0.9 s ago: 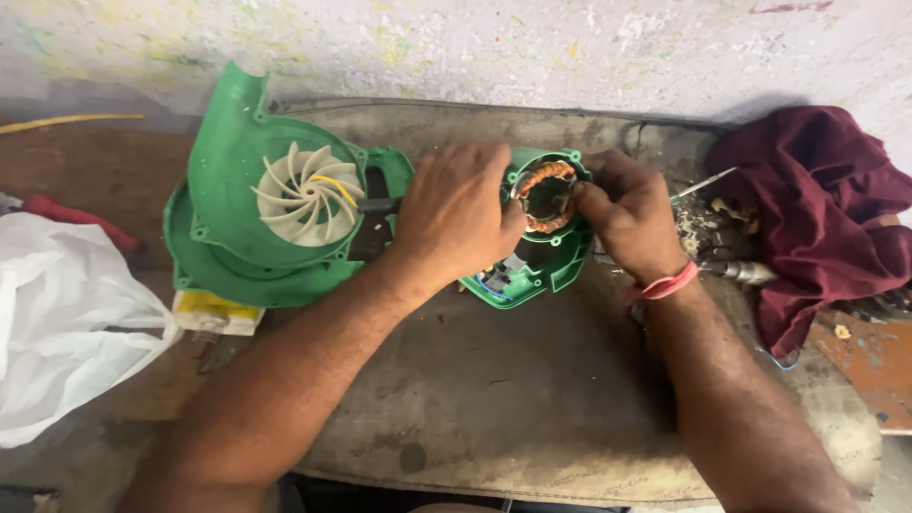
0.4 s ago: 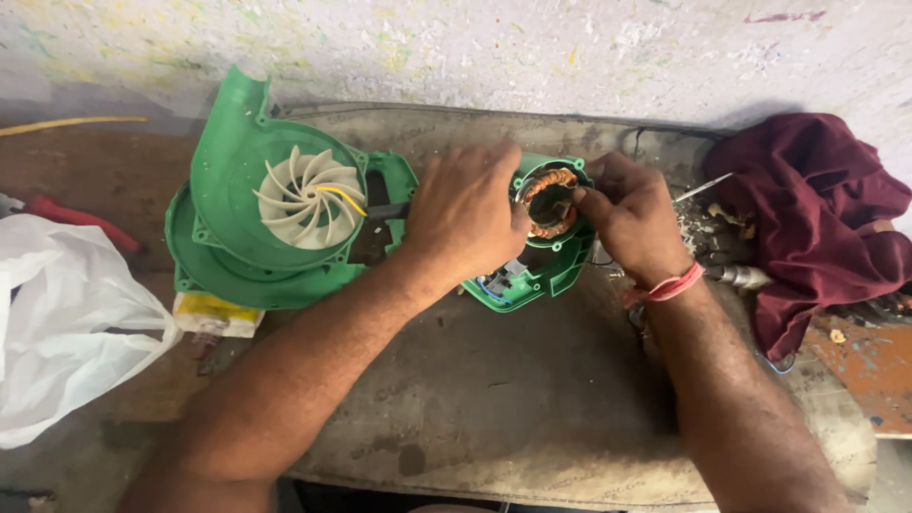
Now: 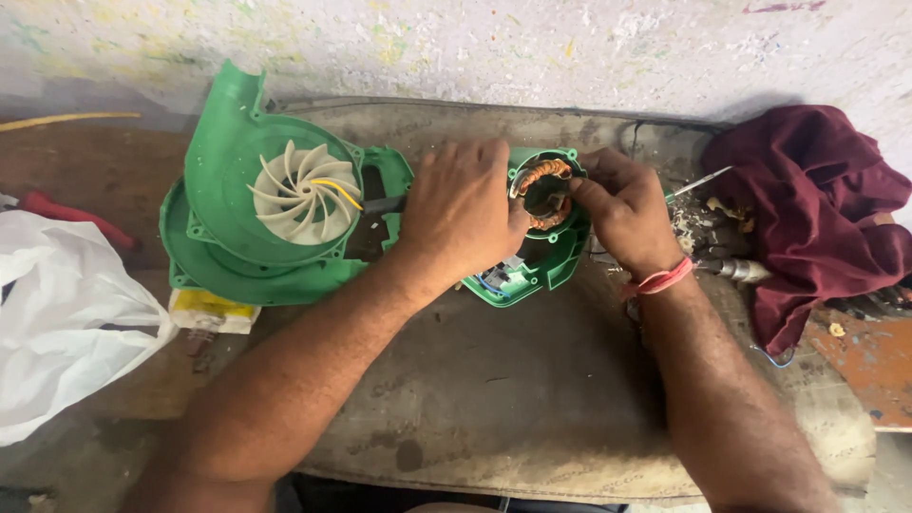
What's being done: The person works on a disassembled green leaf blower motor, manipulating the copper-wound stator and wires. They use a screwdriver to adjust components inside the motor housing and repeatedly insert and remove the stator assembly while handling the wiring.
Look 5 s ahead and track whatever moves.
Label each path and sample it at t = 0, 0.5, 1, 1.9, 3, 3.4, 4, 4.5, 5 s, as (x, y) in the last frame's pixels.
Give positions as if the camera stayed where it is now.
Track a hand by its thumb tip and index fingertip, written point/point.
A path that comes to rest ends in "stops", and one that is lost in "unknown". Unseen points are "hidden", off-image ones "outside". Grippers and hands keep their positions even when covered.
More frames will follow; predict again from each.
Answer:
green motor housing with copper stator: (533, 227) (532, 229) (533, 233) (526, 227) (518, 224) (527, 222) (589, 243) stops
white plastic bag: (66, 318) (66, 318) (66, 318) (66, 318) (48, 315) outside (428, 170) (818, 122) (777, 106)
left hand: (512, 208)/(496, 161) (510, 201)/(501, 155) (504, 218)/(499, 166) (501, 200)/(493, 151) (105, 301)/(1, 249) (66, 267)/outside unknown
right hand: (574, 184)/(567, 171) (576, 186)/(572, 173) (643, 184)/(603, 183) (615, 171)/(583, 177) (571, 208)/(576, 170) (573, 208)/(579, 167) (679, 162)/(636, 129) (830, 113)/(789, 82) (806, 113)/(757, 70)

